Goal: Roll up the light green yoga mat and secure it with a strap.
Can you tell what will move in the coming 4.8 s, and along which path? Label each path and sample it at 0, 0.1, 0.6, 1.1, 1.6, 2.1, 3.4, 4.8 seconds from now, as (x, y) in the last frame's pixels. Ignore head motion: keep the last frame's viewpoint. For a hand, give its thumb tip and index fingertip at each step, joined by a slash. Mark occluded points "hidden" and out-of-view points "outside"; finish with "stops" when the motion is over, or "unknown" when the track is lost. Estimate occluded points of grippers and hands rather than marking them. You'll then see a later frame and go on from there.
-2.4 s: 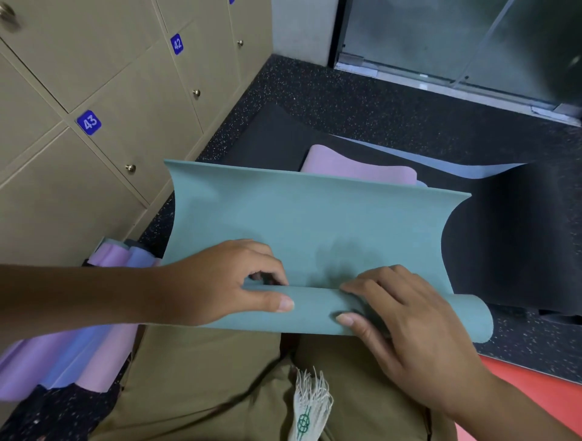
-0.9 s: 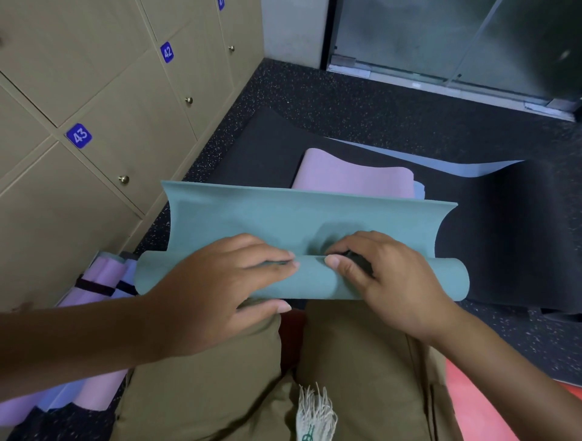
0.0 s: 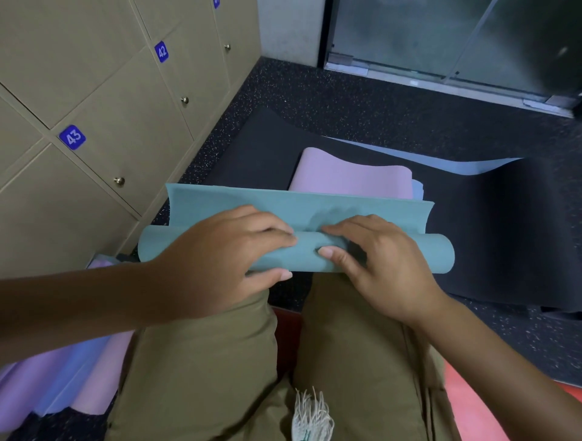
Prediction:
light green yoga mat: (305, 238) (305, 236) (303, 227) (307, 216) (309, 203) (308, 192) (364, 147) (377, 226)
left hand: (288, 271)/(291, 241) (283, 272)/(289, 235) (284, 258)/(286, 210) (298, 232)/(296, 193) (307, 228)/(300, 182) (302, 212)/(288, 181) (376, 199)/(378, 137) (401, 262)/(373, 215)
right hand: (325, 245)/(325, 231) (325, 235)/(323, 227) (343, 235)/(347, 220) (342, 214)/(343, 198) (349, 191)/(353, 190) (371, 190)/(378, 171) (483, 19)/outside (441, 158)/(484, 56)

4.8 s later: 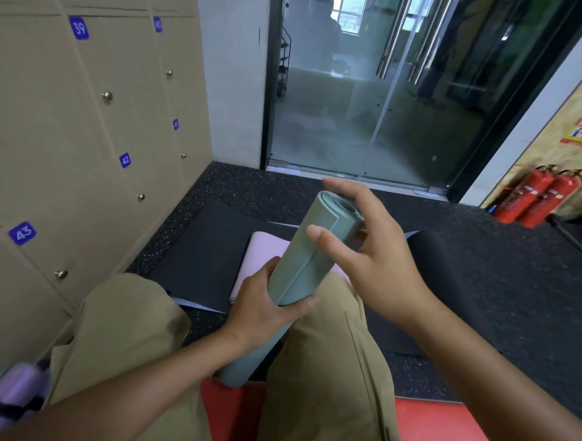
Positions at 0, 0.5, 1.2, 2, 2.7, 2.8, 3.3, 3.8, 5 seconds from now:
light green yoga mat: (296, 273) (315, 279) (282, 286) (288, 287) (309, 283) (310, 284) (305, 281) (308, 276) (302, 276)
black elastic strap: hidden hidden hidden outside (536, 433) (524, 412) (487, 371) (490, 354) (419, 336)
left hand: (317, 299)/(299, 271) (341, 309)/(320, 273) (387, 332)/(359, 309) (386, 340)/(361, 312) (418, 347)/(384, 313) (420, 345)/(382, 313) (408, 317)/(366, 308) (410, 312)/(367, 306) (411, 339)/(373, 307)
right hand: (315, 229)/(324, 184) (391, 268)/(393, 241) (456, 352)/(449, 349) outside (540, 417)/(551, 428) (529, 390)/(542, 406) (505, 342)/(478, 337) (480, 347)/(455, 325) (413, 363)/(408, 314)

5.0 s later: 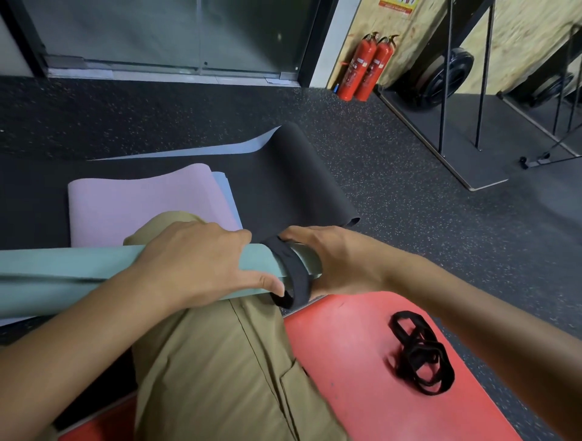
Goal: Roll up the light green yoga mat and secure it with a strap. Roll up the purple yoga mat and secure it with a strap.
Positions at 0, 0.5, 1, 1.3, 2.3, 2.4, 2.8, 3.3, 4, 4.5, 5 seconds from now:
light green yoga mat: (109, 266) (99, 272) (150, 291) (145, 288) outside outside outside outside outside outside outside
black elastic strap: (296, 271) (265, 269) (263, 250) (262, 246) outside outside outside outside outside hidden hidden
left hand: (286, 289)/(238, 256) (281, 300)/(230, 255) (267, 294)/(240, 224) (255, 304)/(236, 213) outside outside outside outside outside outside outside
right hand: (296, 301)/(279, 247) (284, 301)/(269, 245) (303, 271)/(286, 188) (302, 264)/(295, 184) outside outside outside outside outside outside outside

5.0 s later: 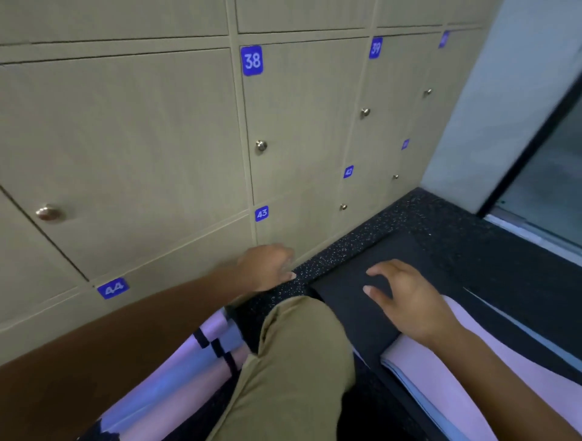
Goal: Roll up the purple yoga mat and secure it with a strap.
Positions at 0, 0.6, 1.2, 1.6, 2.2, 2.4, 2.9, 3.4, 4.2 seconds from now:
light green yoga mat: (171, 319) (173, 302) stops
purple yoga mat: (491, 373) (491, 373) (491, 373) (491, 373) (488, 374) (498, 372) (530, 355) (562, 345) (479, 308)
left hand: (293, 273)/(289, 261) (422, 323)/(415, 306) (404, 313)/(395, 303) (409, 310)/(399, 302) (412, 316)/(402, 307) (414, 316)/(402, 307) (448, 315)/(439, 305) (511, 324)/(493, 298) (464, 260)/(465, 263)
right hand: (367, 287)/(369, 274) (453, 370)/(457, 356) (400, 363)/(405, 345) (394, 368)/(405, 341) (400, 363)/(404, 343) (413, 352)/(410, 350) (474, 332)/(476, 335) (541, 315)/(529, 314) (456, 299)/(474, 298)

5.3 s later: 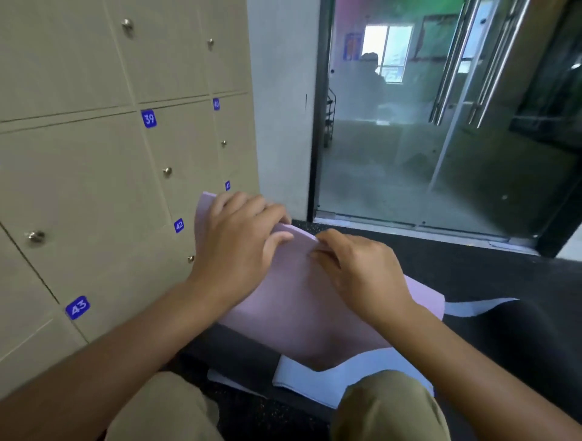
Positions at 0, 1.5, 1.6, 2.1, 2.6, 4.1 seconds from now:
left hand: (290, 231)/(281, 226) outside outside outside outside outside
right hand: (319, 256)/(324, 250) outside outside outside outside outside

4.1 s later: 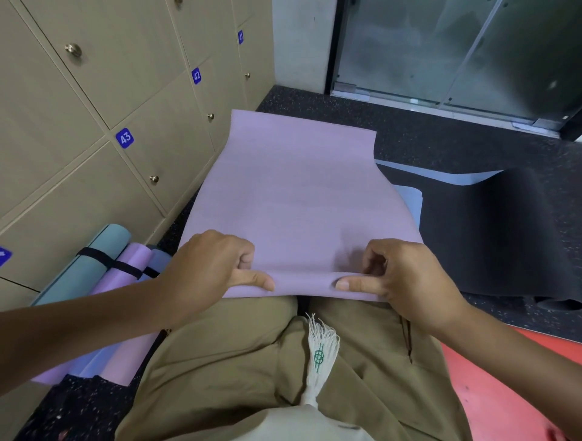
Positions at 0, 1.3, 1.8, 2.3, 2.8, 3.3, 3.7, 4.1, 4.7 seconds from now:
purple yoga mat: (300, 207) (302, 202) (310, 187) (310, 178) (310, 174) (313, 171) (314, 167) (313, 168) (313, 160)
left hand: (273, 288)/(230, 271) (274, 278)/(254, 263) (275, 243)/(265, 245) (278, 225)/(267, 226) (282, 219)/(270, 225) (283, 209)/(287, 210) (296, 229)/(291, 207) (293, 211)/(288, 206) (300, 188)/(297, 185)
right hand: (339, 285)/(375, 279) (340, 281)/(355, 264) (348, 248)/(355, 247) (347, 230)/(354, 230) (343, 218)/(352, 217) (341, 226)/(360, 218) (344, 207)/(356, 211) (348, 208)/(360, 211) (340, 190)/(354, 204)

